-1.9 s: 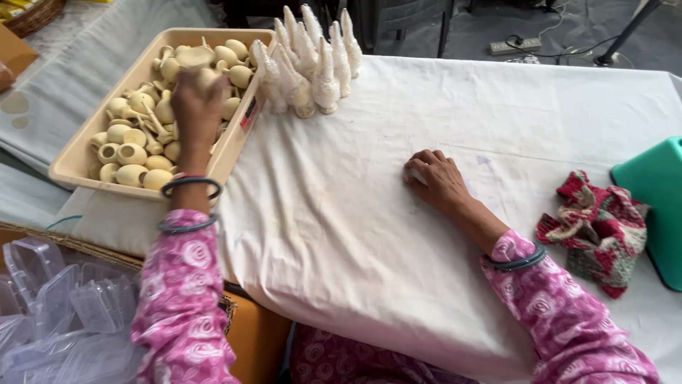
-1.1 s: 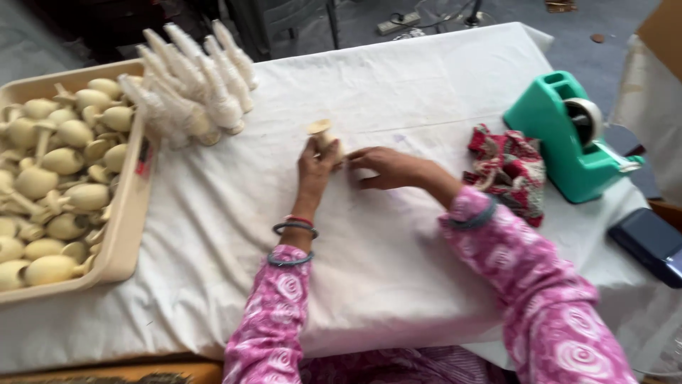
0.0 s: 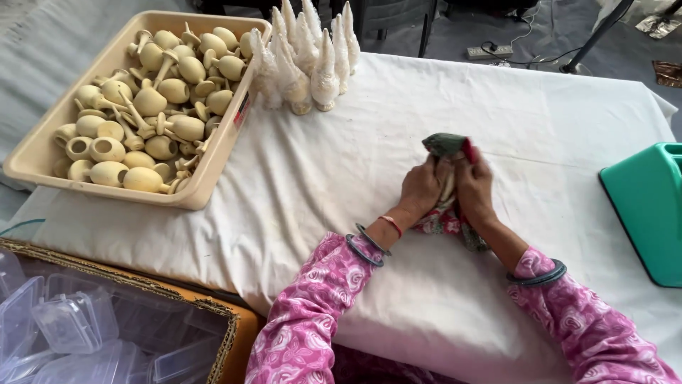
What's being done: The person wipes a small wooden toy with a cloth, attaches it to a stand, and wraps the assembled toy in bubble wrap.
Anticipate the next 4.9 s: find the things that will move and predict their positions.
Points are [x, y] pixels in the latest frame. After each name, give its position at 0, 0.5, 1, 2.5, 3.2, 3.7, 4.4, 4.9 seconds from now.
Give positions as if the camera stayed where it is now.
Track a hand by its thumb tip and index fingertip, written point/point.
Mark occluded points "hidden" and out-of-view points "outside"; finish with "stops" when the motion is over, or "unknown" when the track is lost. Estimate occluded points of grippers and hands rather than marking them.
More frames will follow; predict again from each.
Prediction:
small wooden goblet-shaped toy: [445, 181] [435, 168] [454, 166] [453, 165] [449, 163] [453, 159] [460, 155] [458, 150]
red, green and cream knitted cloth: [450, 197] [446, 200] [470, 185] [468, 209] [467, 203] [467, 209] [471, 205] [472, 202]
left hand: [449, 158]/[439, 161] [441, 149]/[430, 150] [449, 174]/[446, 160] [446, 172]/[453, 166] [454, 173]/[454, 173] [435, 164]/[438, 150] [458, 169]/[467, 169] [443, 166]/[441, 155]
right hand: [456, 154]/[451, 148] [441, 176]/[452, 139] [477, 152]/[471, 147] [468, 168]/[469, 141] [461, 167]/[470, 142] [472, 152]/[472, 153] [456, 161]/[473, 137] [454, 164]/[459, 142]

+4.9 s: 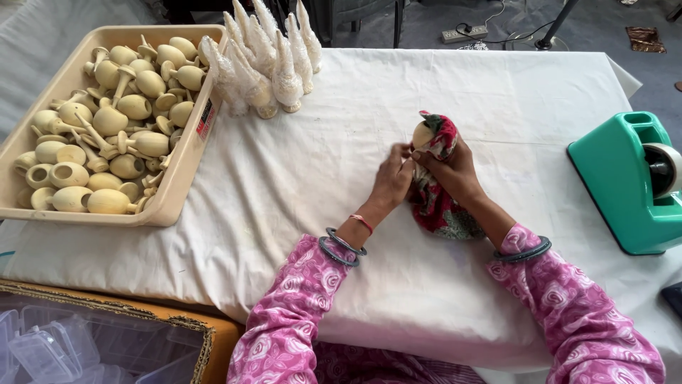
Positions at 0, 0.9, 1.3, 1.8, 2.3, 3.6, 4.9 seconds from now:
small wooden goblet-shaped toy: [422, 141] [419, 146] [418, 145] [423, 145] [425, 147] [411, 143] [402, 138]
left hand: [411, 158]/[408, 146] [416, 154]/[423, 128] [431, 159]/[418, 127] [432, 159]/[420, 129] [436, 164]/[423, 134] [425, 159]/[412, 137] [408, 147]/[401, 118]
right hand: [418, 155]/[422, 133] [428, 155]/[420, 156] [438, 145]/[437, 133] [441, 141]/[442, 131] [438, 142]/[439, 133] [410, 167]/[420, 136] [440, 142]/[449, 123]

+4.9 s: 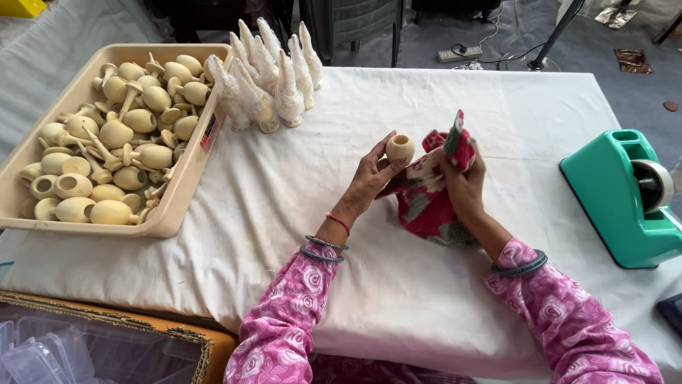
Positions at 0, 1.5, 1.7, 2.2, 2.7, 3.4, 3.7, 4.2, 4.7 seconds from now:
small wooden goblet-shaped toy: [400, 151] [402, 154] [401, 152] [406, 160] [402, 163] [414, 164] [399, 169] [399, 170] [397, 161]
red, green and cream knitted cloth: [430, 195] [437, 194] [437, 191] [443, 193] [436, 214] [434, 221] [430, 226] stops
left hand: [406, 161]/[399, 133] [403, 168]/[390, 130] [408, 168]/[397, 134] [419, 173]/[406, 138] [400, 172]/[407, 146] [409, 175]/[401, 145] [388, 151]/[395, 163] [384, 150]/[390, 166] [378, 152]/[393, 163]
right hand: [437, 155]/[445, 137] [440, 150]/[436, 153] [441, 145]/[436, 151] [454, 147]/[467, 131] [421, 186]/[417, 171] [427, 166]/[419, 163] [411, 186]/[408, 174] [408, 187]/[413, 172] [412, 172]/[416, 159]

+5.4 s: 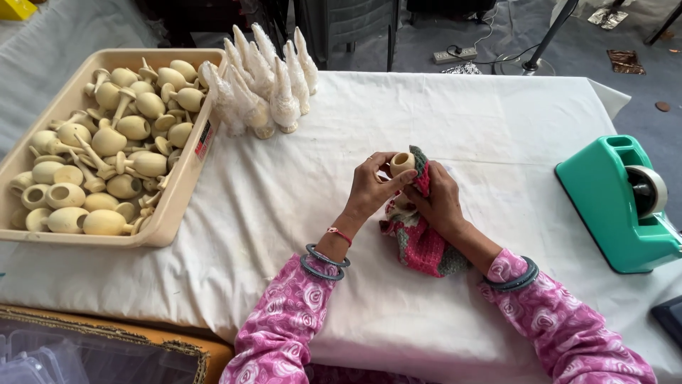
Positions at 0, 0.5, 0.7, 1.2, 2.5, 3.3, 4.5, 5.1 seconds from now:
small wooden goblet-shaped toy: [402, 167] [384, 160] [397, 165] [406, 172] [403, 164] [392, 152] [400, 163] [405, 163]
left hand: [413, 172]/[405, 156] [382, 154]/[378, 147] [403, 166]/[394, 151] [418, 178]/[402, 164] [409, 175]/[401, 150] [393, 155]/[388, 139] [406, 174]/[395, 146] [406, 169]/[405, 151]
right hand: [405, 187]/[415, 166] [427, 168]/[436, 150] [401, 194]/[409, 167] [411, 190]/[415, 172] [414, 175]/[413, 147] [403, 186]/[401, 162] [417, 171]/[420, 154] [408, 179]/[416, 143]

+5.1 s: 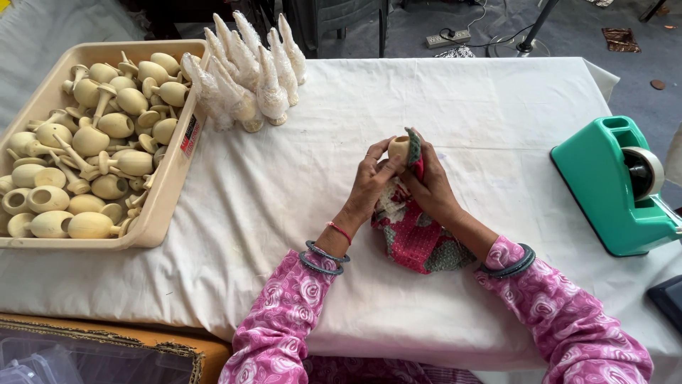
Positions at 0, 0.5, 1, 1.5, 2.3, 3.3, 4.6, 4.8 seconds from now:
left hand: [400, 157]/[398, 139] [402, 164]/[398, 138] [408, 166]/[394, 135] [407, 168]/[392, 134] [397, 164]/[384, 126] [399, 174]/[394, 137] [397, 156]/[388, 138] [391, 156]/[391, 137]
right hand: [402, 169]/[409, 131] [395, 178]/[404, 155] [398, 174]/[400, 161] [397, 174]/[398, 163] [402, 167]/[403, 136] [402, 169]/[397, 165] [387, 188]/[396, 174] [386, 192]/[388, 179]

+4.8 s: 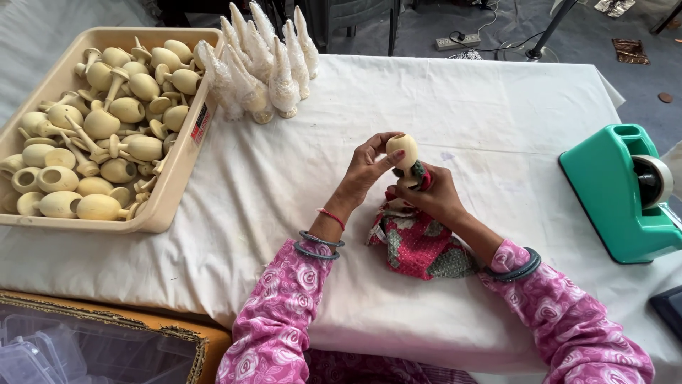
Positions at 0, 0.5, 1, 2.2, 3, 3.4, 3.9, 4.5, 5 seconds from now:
small wooden goblet-shaped toy: [403, 154] [363, 133] [404, 142] [428, 160] stops
red, green and cream knitted cloth: [417, 237] [413, 243] [408, 268] [411, 257] stops
thin wooden stick with knob end: hidden hidden hidden hidden hidden hidden [169, 161] [152, 153] [247, 157]
left hand: [402, 153]/[403, 135] [379, 137]/[358, 118] [411, 147]/[400, 121] [396, 202]/[383, 172] [187, 123]/[181, 117] [174, 167]/[165, 170] [174, 177]/[175, 167] [121, 136]/[118, 129] [227, 136]/[231, 126]
right hand: [395, 189]/[397, 177] [380, 216]/[392, 176] [379, 249]/[369, 226] [390, 216]/[386, 185] [376, 237]/[369, 216] [378, 236]/[372, 216] [378, 235]/[371, 214] [378, 235]/[372, 214] [372, 243]/[365, 209]

